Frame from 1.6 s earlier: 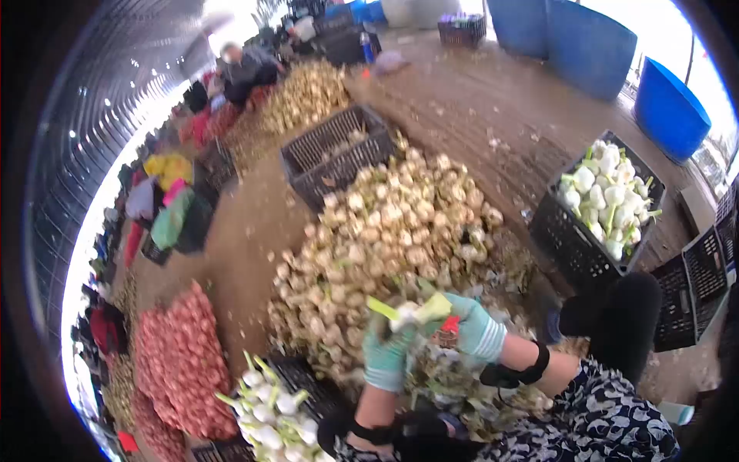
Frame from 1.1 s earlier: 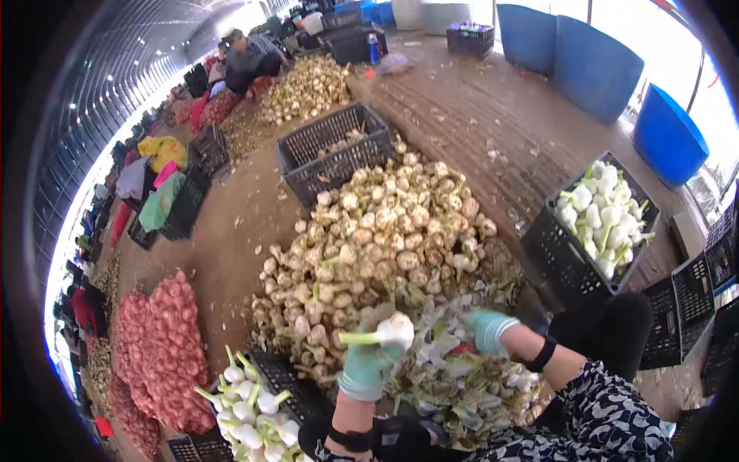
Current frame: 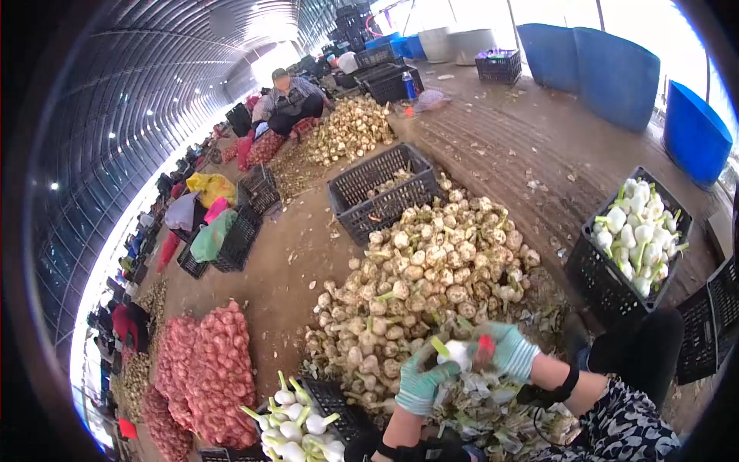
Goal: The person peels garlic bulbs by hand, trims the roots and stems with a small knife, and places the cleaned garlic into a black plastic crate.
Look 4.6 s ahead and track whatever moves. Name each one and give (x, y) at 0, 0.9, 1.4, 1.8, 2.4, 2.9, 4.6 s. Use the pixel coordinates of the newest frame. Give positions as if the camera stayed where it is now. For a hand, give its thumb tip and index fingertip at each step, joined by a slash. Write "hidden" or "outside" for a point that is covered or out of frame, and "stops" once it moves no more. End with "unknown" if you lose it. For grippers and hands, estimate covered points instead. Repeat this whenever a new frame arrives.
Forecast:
small knife with red handle wrap: (484, 346) (478, 385) (490, 348) (567, 261) (504, 284) (464, 351) (463, 362)
garlic bulb with green stem: (457, 355) (423, 375) (478, 345) hidden hidden hidden hidden
garlic bulb with green stem: hidden hidden hidden hidden (483, 300) (427, 341) (430, 355)
left hand: (456, 367)/(442, 340) (410, 362)/(410, 339) (431, 346)/(423, 332) (413, 342)/(417, 336) (433, 337)/(437, 332) (430, 344)/(422, 327) (424, 358)/(416, 337)
right hand: (485, 324)/(479, 329) (486, 376)/(472, 366) (481, 341)/(472, 336) (553, 266)/(551, 266) (490, 290)/(482, 294) (451, 334)/(444, 324) (461, 341)/(455, 339)

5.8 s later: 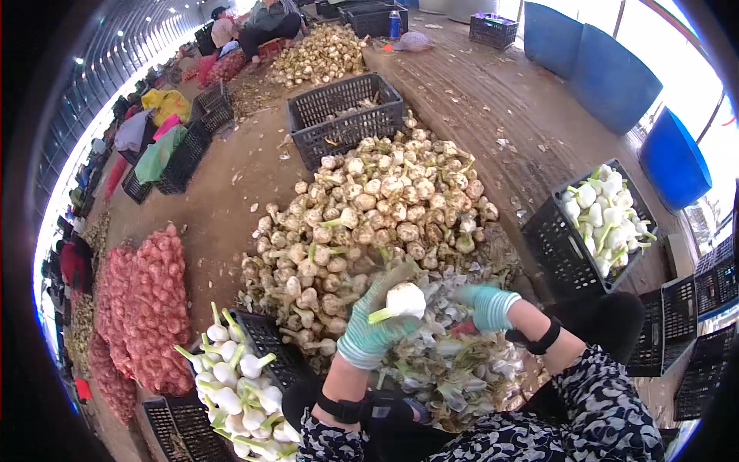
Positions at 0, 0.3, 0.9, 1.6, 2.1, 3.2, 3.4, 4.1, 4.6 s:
small knife with red handle wrap: (464, 328) (456, 268) (436, 313) (440, 296) (423, 304) (448, 293) (460, 293) (464, 265) (586, 229)
garlic bulb with green stem: (405, 301) (415, 301) (415, 297) (402, 299) (399, 301) (414, 308) (416, 308) (416, 309) (606, 218)
left hand: (422, 321)/(405, 270) (427, 318)/(410, 273) (430, 312)/(409, 268) (386, 277)/(390, 263) (391, 280)/(388, 264) (386, 275)/(415, 279) (388, 276)/(411, 281) (392, 278)/(408, 285) (383, 277)/(389, 275)
right hand: (460, 316)/(449, 298) (443, 271)/(434, 274) (433, 296)/(438, 285) (421, 274)/(417, 279) (421, 282)/(416, 278) (433, 298)/(420, 289) (442, 277)/(430, 271) (457, 252)/(448, 242) (590, 229)/(604, 220)

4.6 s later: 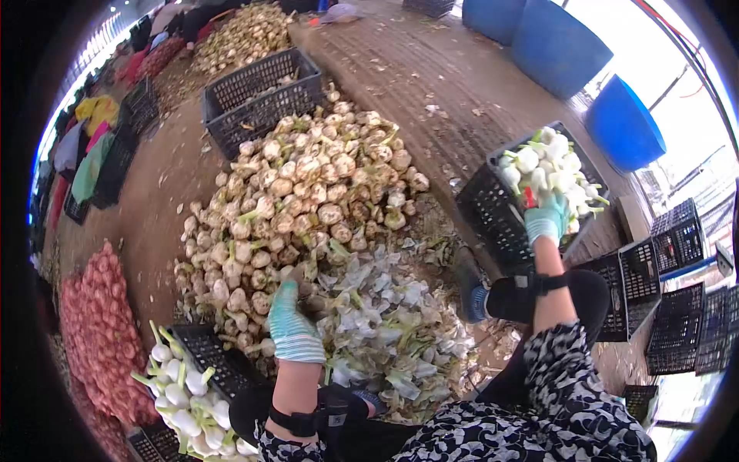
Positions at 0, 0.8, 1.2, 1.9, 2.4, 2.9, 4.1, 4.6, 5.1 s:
small knife with red handle wrap: (529, 198) (359, 251) (340, 295) (355, 268) (363, 265) (368, 261) (332, 258) (351, 272) (358, 259)
garlic bulb with green stem: hidden (354, 239) (305, 266) (302, 290) (304, 286) (311, 281) (302, 276) (305, 274) (313, 276)
left hand: (288, 279)/(297, 274) (291, 264)/(296, 259) (297, 270)/(306, 255) (320, 304)/(279, 267) (325, 309)/(284, 263) (315, 302)/(290, 257) (310, 286)/(283, 257) (304, 279)/(303, 267) (295, 273)/(308, 260)
right hand: (533, 197)/(549, 187) (358, 251)/(358, 232) (336, 267)/(322, 225) (324, 270)/(319, 264) (337, 249)/(323, 252) (349, 232)/(321, 251) (321, 263)/(318, 256) (352, 246)/(334, 254) (340, 262)/(333, 254)

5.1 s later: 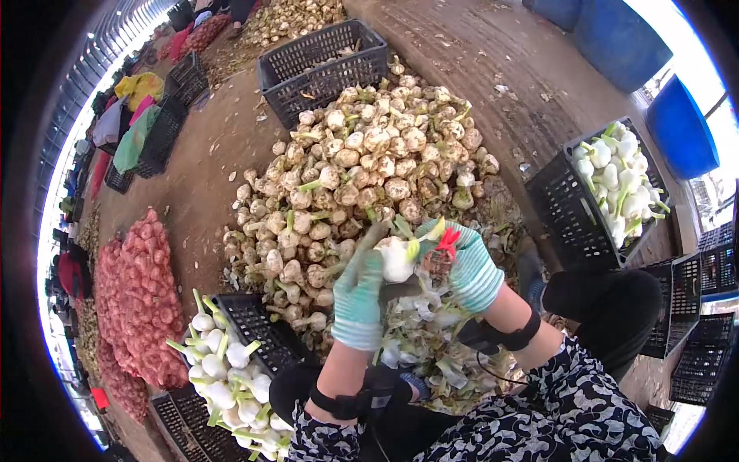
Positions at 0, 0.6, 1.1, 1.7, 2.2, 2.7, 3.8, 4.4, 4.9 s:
small knife with red handle wrap: (446, 244) (464, 269) (457, 260) (464, 271) (455, 266) (449, 275) (434, 268) (429, 363) (592, 173)
garlic bulb with green stem: (394, 259) (395, 280) (419, 284) (423, 278) (374, 290) (370, 297) (362, 314) (363, 296) (611, 164)
left hand: (377, 254)/(386, 239) (410, 297)/(390, 243) (406, 297)/(400, 248) (412, 291)/(407, 252) (351, 264)/(366, 244) (338, 260)/(356, 242) (333, 275)/(353, 251) (338, 264)/(359, 246) (327, 258)/(348, 248)
right hand: (427, 245)/(418, 235) (462, 275)/(452, 260) (429, 246)/(412, 249) (449, 246)/(444, 255) (441, 253)/(425, 247) (427, 253)/(415, 256) (411, 283)/(411, 275) (414, 362)/(400, 339) (598, 169)/(606, 156)

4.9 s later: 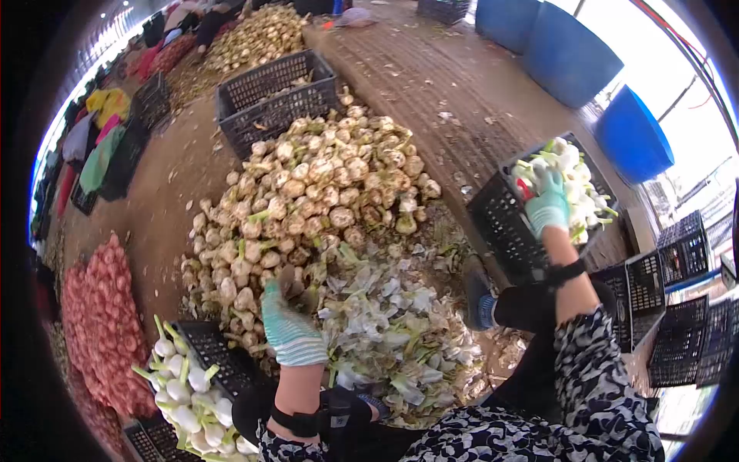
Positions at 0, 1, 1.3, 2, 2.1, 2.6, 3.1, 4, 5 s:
small knife with red handle wrap: (523, 188) (344, 308) (378, 277) (362, 284) (349, 306) (390, 264) (394, 293) (405, 276) (390, 284)
garlic bulb with green stem: hidden (317, 270) (329, 278) (316, 290) (316, 289) (323, 288) (327, 298) (348, 295) (353, 301)
left hand: (269, 280)/(289, 271) (320, 275)/(324, 267) (342, 292)/(314, 260) (329, 296)/(311, 273) (304, 289)/(317, 279) (303, 294)/(318, 268) (339, 311)/(327, 271) (357, 313)/(345, 279) (356, 319)/(340, 273)
right hand: (529, 184)/(538, 170) (336, 289)/(329, 263) (373, 250)/(355, 256) (350, 287)/(336, 273) (342, 281)/(334, 277) (370, 271)/(357, 273) (397, 274)/(387, 267) (377, 269)/(367, 265) (378, 271)/(366, 272)

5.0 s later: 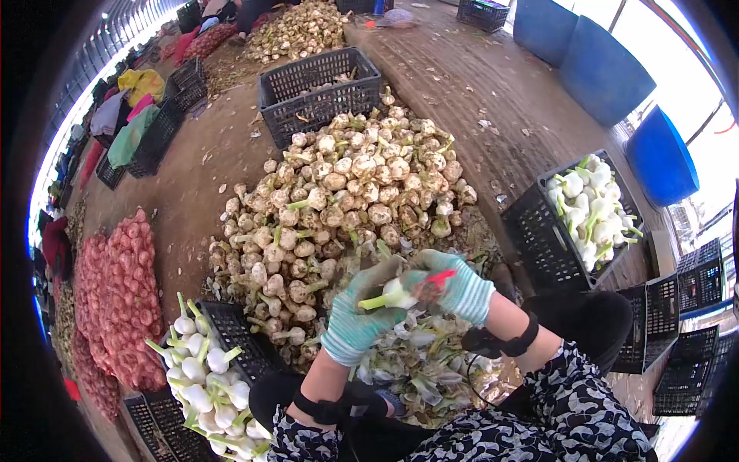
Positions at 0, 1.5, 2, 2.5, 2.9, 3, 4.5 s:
small knife with red handle wrap: (435, 281) (391, 315) (410, 289) (571, 214) (380, 244) (372, 249) (405, 243)
garlic bulb with green stem: (398, 293) (361, 298) (355, 306) (584, 203) hidden hidden hidden
garlic bulb with green stem: (390, 234) (390, 234) (390, 234) (390, 234) (385, 230) (381, 235) (350, 264)
left hand: (400, 311)/(389, 266) (336, 273)/(338, 269) (324, 268)/(344, 273) (318, 269)/(332, 262) (313, 263)/(326, 259) (314, 263)/(327, 258) (307, 262)/(311, 254)
right hand: (425, 267)/(413, 267) (383, 290)/(376, 285) (410, 274)/(405, 262) (576, 208)/(590, 197) (390, 244)/(388, 231) (387, 247)/(385, 232) (387, 242)/(372, 243)

